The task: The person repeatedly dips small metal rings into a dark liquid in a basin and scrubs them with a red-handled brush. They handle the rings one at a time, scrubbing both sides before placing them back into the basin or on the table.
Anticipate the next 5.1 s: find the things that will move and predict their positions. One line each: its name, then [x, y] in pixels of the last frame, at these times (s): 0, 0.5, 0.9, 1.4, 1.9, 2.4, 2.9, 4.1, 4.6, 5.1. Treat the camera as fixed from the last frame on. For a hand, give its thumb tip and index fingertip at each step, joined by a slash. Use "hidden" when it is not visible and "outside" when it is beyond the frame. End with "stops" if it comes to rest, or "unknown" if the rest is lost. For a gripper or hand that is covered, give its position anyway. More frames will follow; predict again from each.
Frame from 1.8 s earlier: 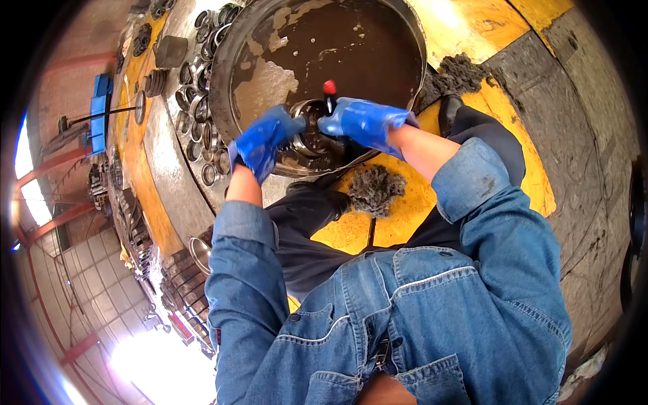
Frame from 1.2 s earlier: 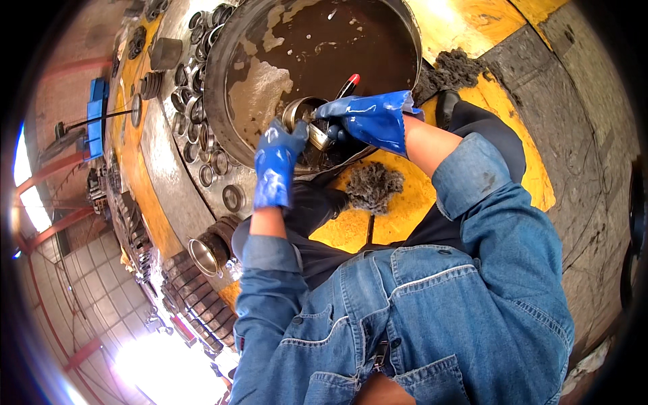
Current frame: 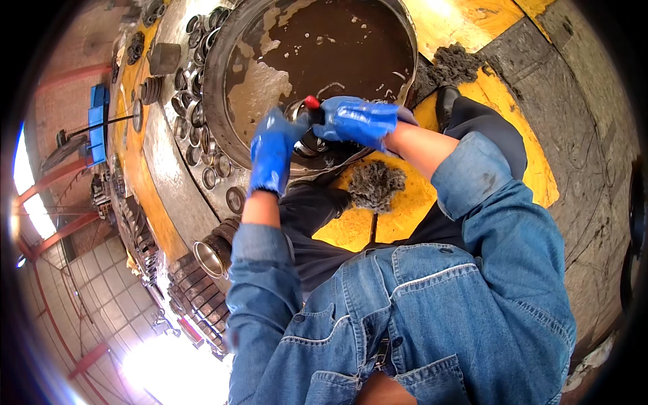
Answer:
black brush with red-tipped handle: [318, 114] [309, 123] [324, 111] [313, 109] [325, 85] [318, 63] [306, 65] [319, 84] [323, 86] [310, 143]
shiny metal bearing ring: [310, 130] [301, 136] [302, 127] [302, 132] [297, 135] [293, 135] [293, 129] [304, 128] [301, 130] [298, 128]
left hand: [298, 124]/[276, 119] [298, 123]/[284, 126] [301, 136]/[273, 134] [303, 122]/[283, 121] [290, 136]/[298, 127] [249, 95]/[268, 96] [242, 83]/[275, 81] [300, 139]/[295, 130] [296, 141]/[292, 129] [271, 124]/[284, 129]
right hand: [315, 135]/[320, 130] [316, 134]/[322, 129] [318, 129]/[326, 135] [329, 112]/[332, 103] [324, 96]/[335, 92] [308, 65]/[320, 77] [288, 73]/[294, 76] [297, 91]/[308, 92] [307, 88]/[323, 95] [302, 154]/[301, 148]

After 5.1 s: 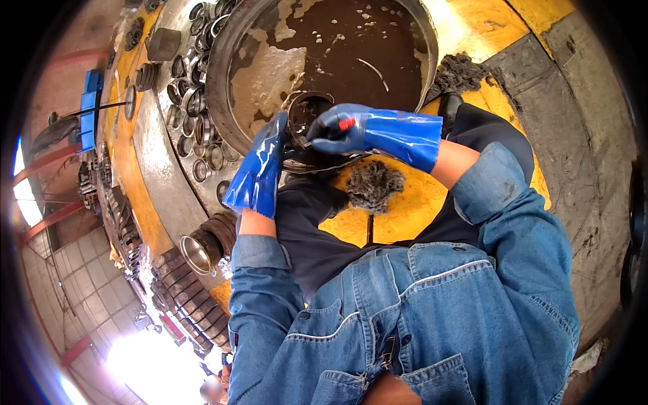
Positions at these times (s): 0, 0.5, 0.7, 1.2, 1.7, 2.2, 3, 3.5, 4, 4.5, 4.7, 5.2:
black brush with red-tipped handle: [324, 133] [340, 111] [344, 116] [343, 113] [338, 105] [344, 105] [341, 99] [336, 106] [323, 107] [322, 111] [326, 105] [324, 106]
shiny metal bearing ring: [310, 118] [317, 114] [318, 115] [320, 110] [320, 112] [318, 113] [319, 111] [321, 113] [309, 118] [311, 122] [312, 118] [308, 126]
left hand: [283, 111]/[294, 118] [307, 114]/[303, 118] [312, 112]/[306, 117] [312, 107]/[309, 112] [311, 105]/[304, 114] [306, 108]/[301, 113] [309, 105]/[303, 110] [307, 107]/[304, 113] [304, 117]/[290, 115] [295, 87]/[300, 94] [300, 114]/[294, 121] [306, 114]/[290, 119]
right hand: [316, 143]/[313, 138] [330, 104]/[331, 123] [334, 121]/[347, 120] [336, 109]/[319, 102] [323, 111]/[334, 116] [331, 118]/[347, 111] [328, 110]/[340, 108] [322, 98]/[331, 109] [313, 120]/[323, 128] [320, 125]/[330, 122] [314, 123]/[326, 125] [322, 119]/[331, 121]

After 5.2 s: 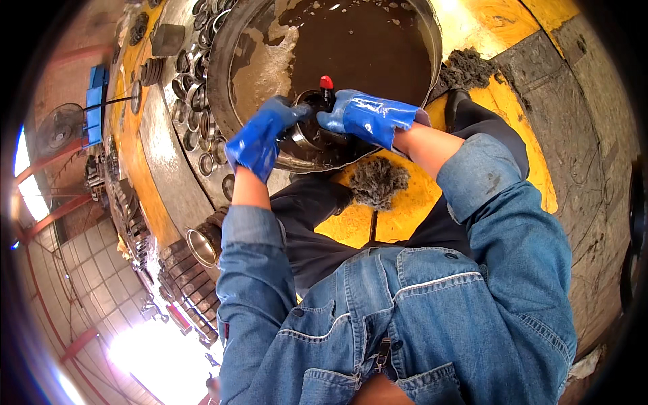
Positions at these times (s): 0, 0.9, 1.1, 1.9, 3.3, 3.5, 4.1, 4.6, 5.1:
black brush with red-tipped handle: [328, 102] [333, 100] [344, 101] [344, 101] [345, 100] [324, 108] [323, 115] [320, 100] [341, 79]
left hand: [311, 109]/[296, 113] [311, 102]/[296, 109] [312, 115]/[287, 120] [306, 118]/[287, 129] [313, 120]/[286, 121] [308, 107]/[294, 111] [301, 124]/[290, 126] [310, 124]/[292, 122] [318, 132]/[295, 126]
right hand: [325, 116]/[335, 117] [331, 117]/[340, 121] [332, 109]/[337, 123] [336, 104]/[333, 122] [333, 113]/[336, 121] [324, 123]/[339, 117] [326, 127]/[333, 119] [315, 112]/[329, 106] [341, 101]/[353, 104]

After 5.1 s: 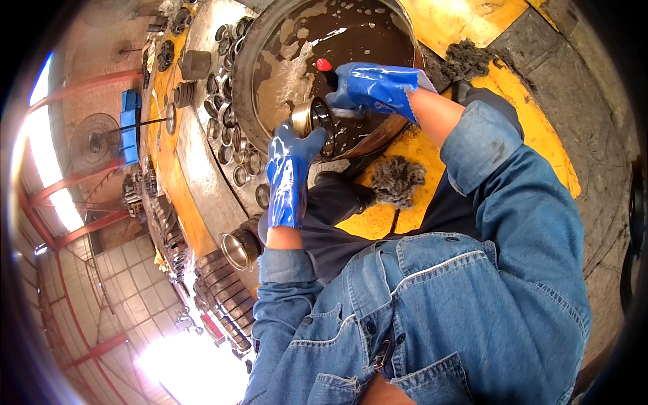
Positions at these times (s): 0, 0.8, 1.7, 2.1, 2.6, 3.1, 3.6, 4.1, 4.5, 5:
black brush with red-tipped handle: [333, 83] [348, 94] [356, 78] [354, 77] [336, 95] [314, 98] [307, 99] [311, 98] stops
shiny metal bearing ring: [313, 125] [332, 115] [333, 108] [331, 107] [322, 120] [311, 122] stops
left hand: [319, 130]/[302, 128] [346, 134]/[323, 129] [348, 104]/[329, 100] [349, 125]/[327, 119] [340, 147]/[315, 142] [330, 135]/[309, 133] stops
right hand: [335, 101]/[348, 103] [341, 102]/[348, 95] [349, 89]/[346, 90] [348, 93]/[348, 92] [332, 105]/[341, 98] [326, 109]/[327, 104] [324, 107]/[322, 104] [330, 105]/[330, 105] [331, 105]/[331, 102] [326, 105]/[326, 104]

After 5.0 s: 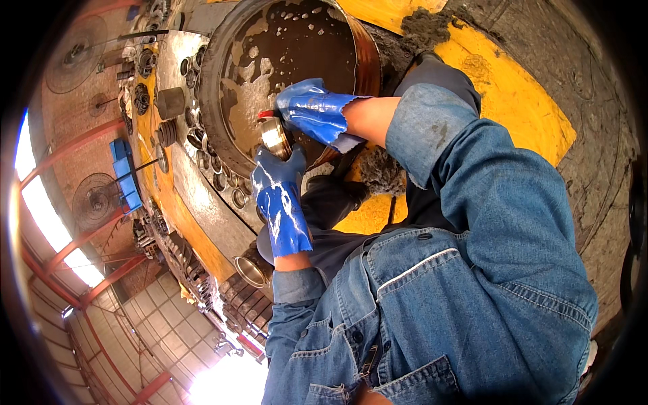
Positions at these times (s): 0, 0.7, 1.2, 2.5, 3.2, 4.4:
black brush with red-tipped handle: [274, 113] [275, 115] [275, 113] [277, 113] [278, 113] [321, 86]
shiny metal bearing ring: [276, 139] [276, 140] [277, 138] [276, 138] [278, 138] [190, 152]
left hand: [299, 145]/[276, 153] [296, 148]/[276, 154] [297, 146]/[275, 152] [298, 147]/[276, 152] [301, 146]/[278, 150] [205, 161]/[197, 163]
right hand: [290, 118]/[289, 116] [285, 116]/[287, 119] [283, 121]/[282, 116] [285, 116]/[287, 119] [283, 116]/[285, 118] [313, 95]/[324, 84]

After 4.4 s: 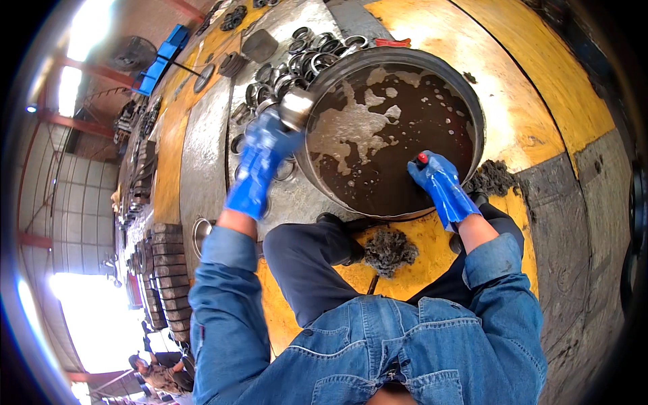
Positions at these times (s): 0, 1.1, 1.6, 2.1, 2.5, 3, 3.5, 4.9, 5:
black brush with red-tipped handle: [420, 164] [487, 125] [486, 127] [468, 121] [483, 129] [468, 120] [464, 126] [419, 155] [417, 153]
shiny metal bearing ring: hidden hidden hidden hidden hidden [405, 145] [410, 148] [377, 171] [376, 171]
left hand: [302, 130]/[287, 123] [426, 146]/[411, 117] [434, 150]/[422, 134] [393, 151]/[395, 143] [411, 158]/[407, 157] [403, 139]/[403, 141] [399, 145]/[381, 136] [366, 179]/[352, 163] [369, 178]/[354, 161]
right hand: [411, 165]/[421, 164] [483, 134]/[480, 142] [485, 139]/[482, 146] [471, 134]/[468, 140] [487, 144]/[483, 150] [476, 135]/[472, 140] [463, 117]/[461, 124] [409, 156]/[417, 161] [408, 155]/[418, 156]

